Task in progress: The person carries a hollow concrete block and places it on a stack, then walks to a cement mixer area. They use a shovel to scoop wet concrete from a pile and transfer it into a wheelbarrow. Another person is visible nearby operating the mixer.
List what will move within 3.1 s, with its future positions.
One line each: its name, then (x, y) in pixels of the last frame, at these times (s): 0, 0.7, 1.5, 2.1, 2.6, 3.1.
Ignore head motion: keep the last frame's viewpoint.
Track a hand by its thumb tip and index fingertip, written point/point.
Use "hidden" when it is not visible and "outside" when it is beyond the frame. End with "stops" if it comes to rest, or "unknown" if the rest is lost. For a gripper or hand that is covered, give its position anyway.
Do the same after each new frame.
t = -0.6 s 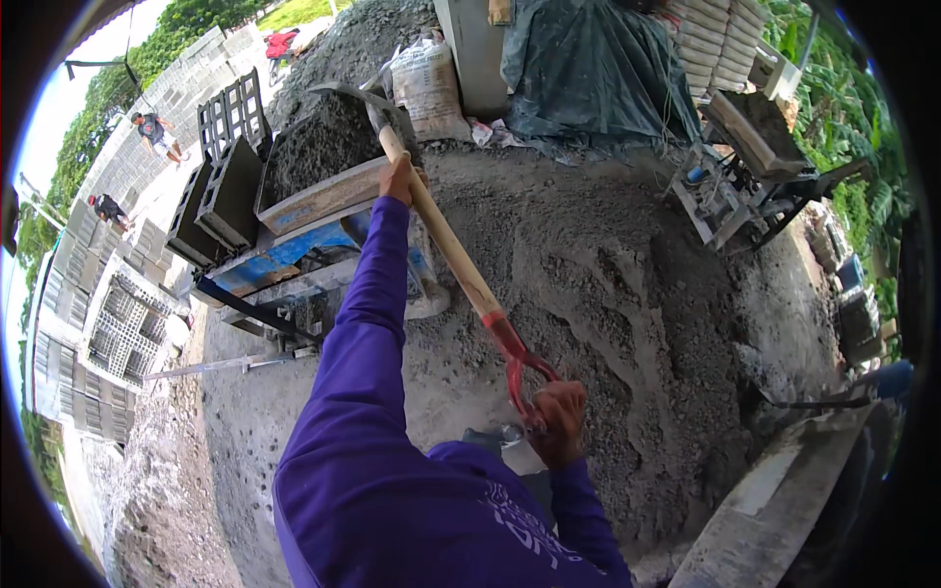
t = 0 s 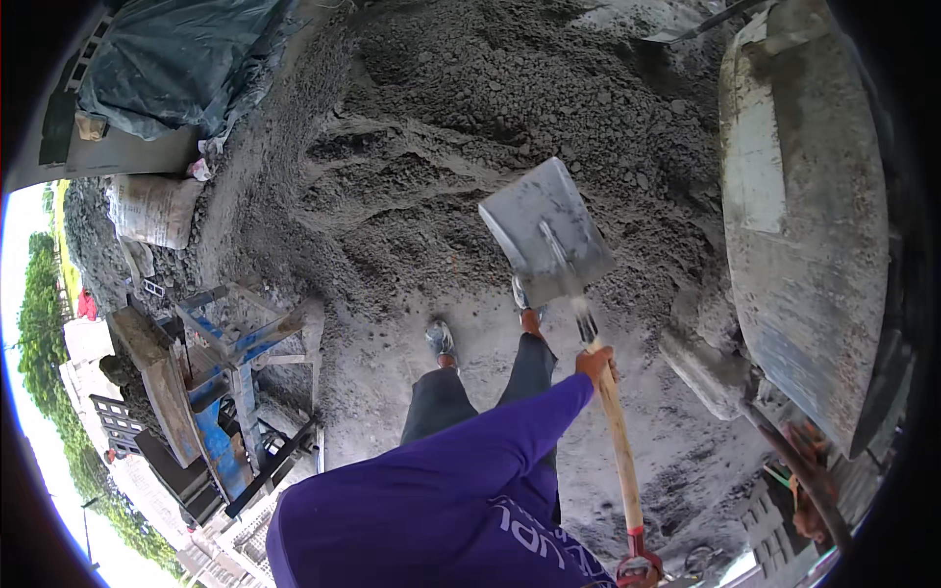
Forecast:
shovel with wooden shaft and red handle: (604, 378) (543, 324) (222, 435) (222, 455) (246, 389) (569, 421)
left hand: (612, 347)/(609, 354) (533, 275)/(532, 282) (192, 411)/(204, 412) (192, 435)/(192, 442) (213, 397)/(220, 379) (568, 392)/(569, 399)
right hand: (654, 545)/(648, 545) (630, 481)/(626, 481) (449, 506)/(450, 505) (345, 466)/(353, 487) (484, 420)/(481, 418) (633, 544)/(636, 539)

